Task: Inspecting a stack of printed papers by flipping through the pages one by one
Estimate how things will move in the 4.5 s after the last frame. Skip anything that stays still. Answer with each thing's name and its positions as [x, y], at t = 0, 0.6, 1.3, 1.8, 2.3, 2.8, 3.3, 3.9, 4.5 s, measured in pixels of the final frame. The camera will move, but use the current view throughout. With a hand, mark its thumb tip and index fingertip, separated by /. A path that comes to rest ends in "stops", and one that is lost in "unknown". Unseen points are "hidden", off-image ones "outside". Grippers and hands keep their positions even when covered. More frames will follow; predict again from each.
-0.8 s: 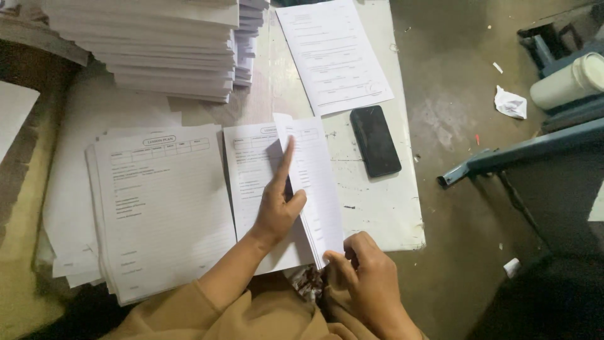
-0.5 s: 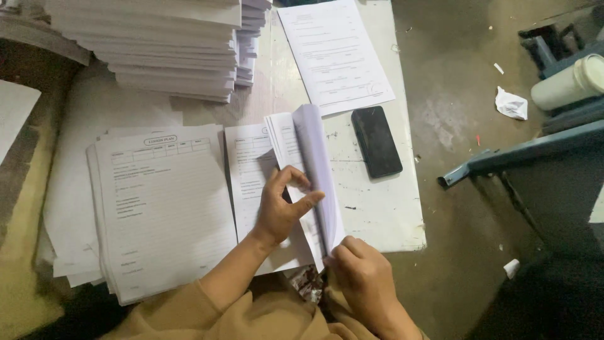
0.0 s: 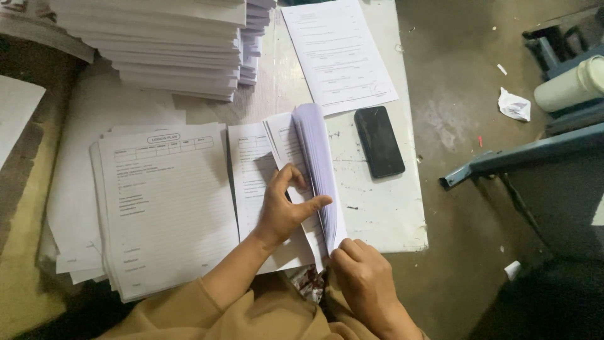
left hand: [328, 198]/[301, 191] [325, 195]/[302, 191] [306, 192]/[289, 141] [330, 198]/[304, 174] [327, 195]/[304, 174] [326, 193]/[303, 174] [312, 192]/[290, 153] [330, 200]/[304, 180] [327, 195]/[305, 181]
right hand: [342, 255]/[347, 272] [342, 253]/[348, 272] [332, 253]/[349, 260] stops

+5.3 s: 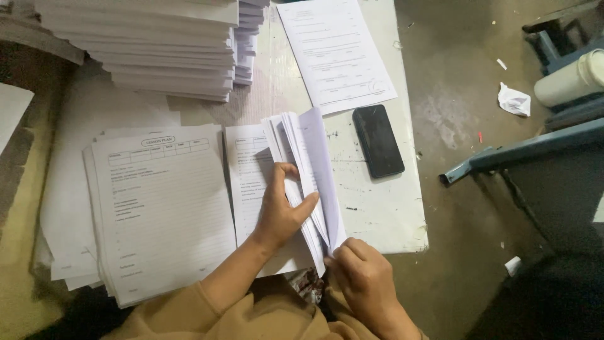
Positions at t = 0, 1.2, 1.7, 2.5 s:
stack of printed lesson plan sheets: [301, 191] [303, 192] [303, 192] [244, 211]
left hand: [315, 194]/[300, 178] [325, 196]/[301, 189] [323, 195]/[301, 188] [210, 217]/[177, 146]
right hand: [331, 254]/[345, 269] [327, 256]/[342, 273] [329, 256]/[343, 273] [328, 278]/[339, 286]

